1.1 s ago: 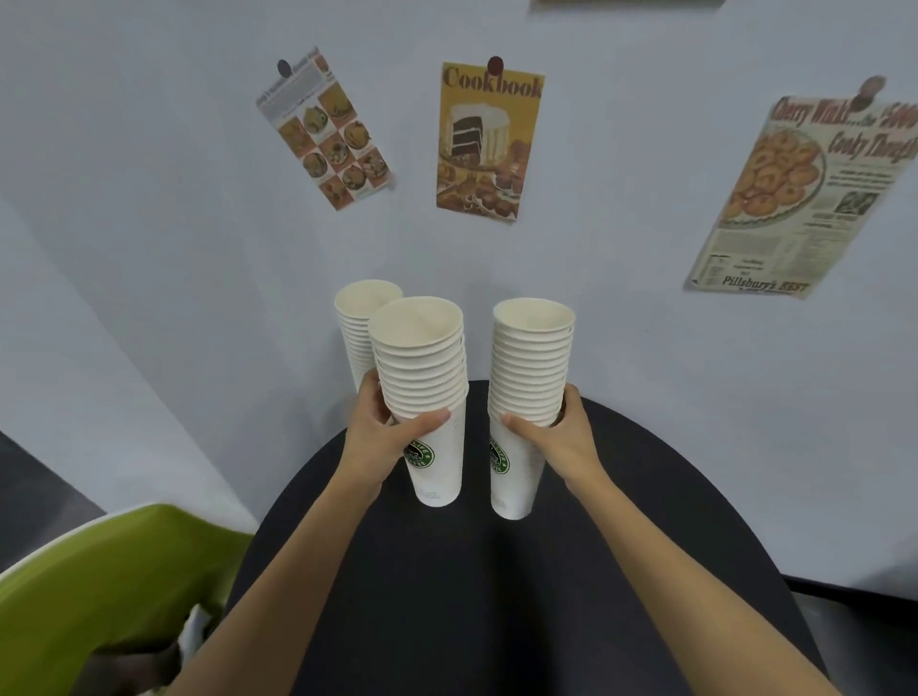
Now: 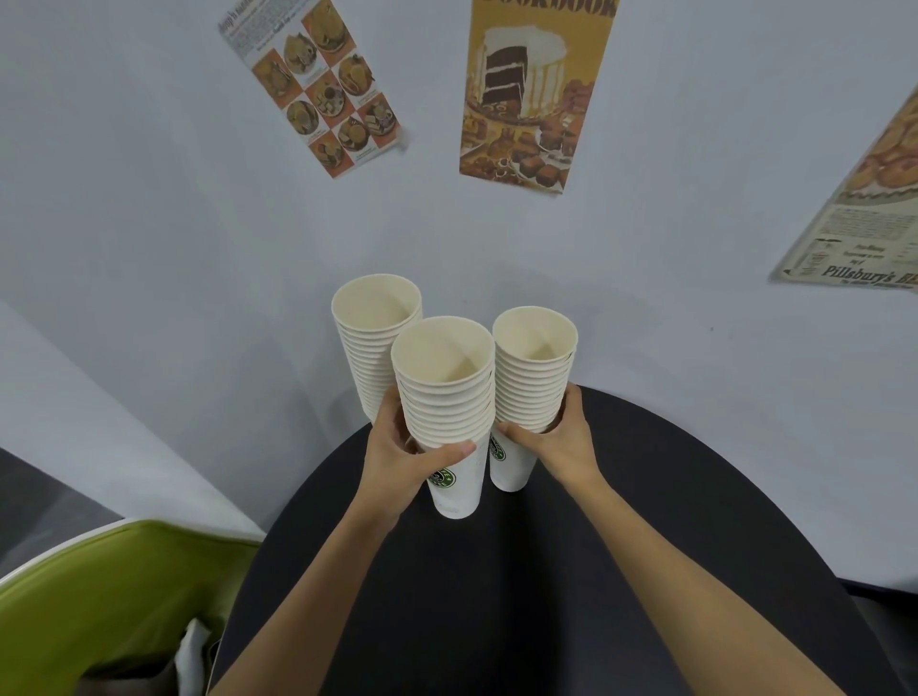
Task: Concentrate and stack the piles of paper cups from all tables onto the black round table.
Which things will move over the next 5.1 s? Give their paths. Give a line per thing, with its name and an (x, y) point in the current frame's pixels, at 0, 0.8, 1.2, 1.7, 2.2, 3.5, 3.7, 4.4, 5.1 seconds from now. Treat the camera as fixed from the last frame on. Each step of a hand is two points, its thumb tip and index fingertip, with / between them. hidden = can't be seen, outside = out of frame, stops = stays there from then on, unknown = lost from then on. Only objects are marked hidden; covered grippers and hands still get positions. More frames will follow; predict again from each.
tall stack of white paper cups: (528, 395) (529, 400) (525, 415) stops
short stack of white paper cups: (448, 409) (445, 420) (458, 419) (468, 429) (496, 440) (577, 198) (573, 192) (553, 260) (546, 307)
left hand: (472, 449)/(431, 377) (473, 462)/(428, 392) (483, 462)/(438, 382) (499, 476)/(448, 383) (529, 487)/(478, 382) (585, 247)/(543, 162) (580, 241)/(538, 162) (583, 275)/(537, 217) (561, 336)/(530, 277)
right hand: (499, 428)/(547, 381) (500, 438)/(544, 382) (528, 430)/(577, 370) (550, 416)/(576, 346) (474, 454)/(526, 342) (563, 198)/(623, 84) (556, 186)/(619, 81) (536, 251)/(580, 179) (527, 312)/(560, 252)

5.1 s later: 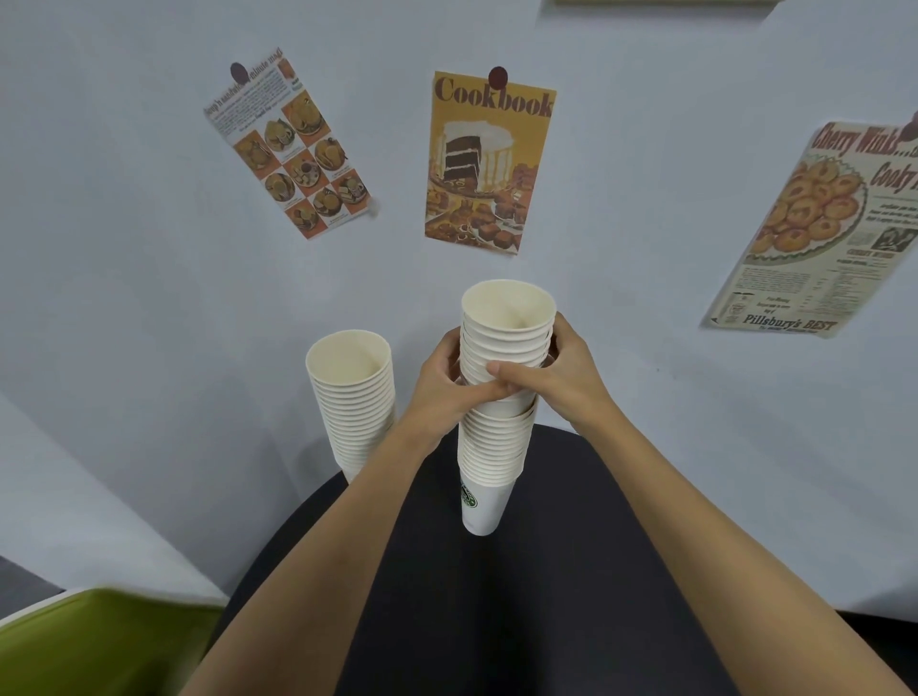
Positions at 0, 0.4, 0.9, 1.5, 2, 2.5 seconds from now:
short stack of white paper cups: (503, 359) (512, 326) (483, 241) (335, 227) (341, 317) (346, 349)
left hand: (518, 386)/(490, 331) (513, 406)/(485, 349) (487, 330)/(450, 276) (354, 287)/(321, 226) (323, 317)/(316, 273) (305, 307)/(316, 285)
right hand: (486, 365)/(514, 310) (496, 338)/(521, 286) (459, 232)/(494, 166) (319, 234)/(353, 168) (321, 328)/(363, 271) (333, 329)/(359, 295)

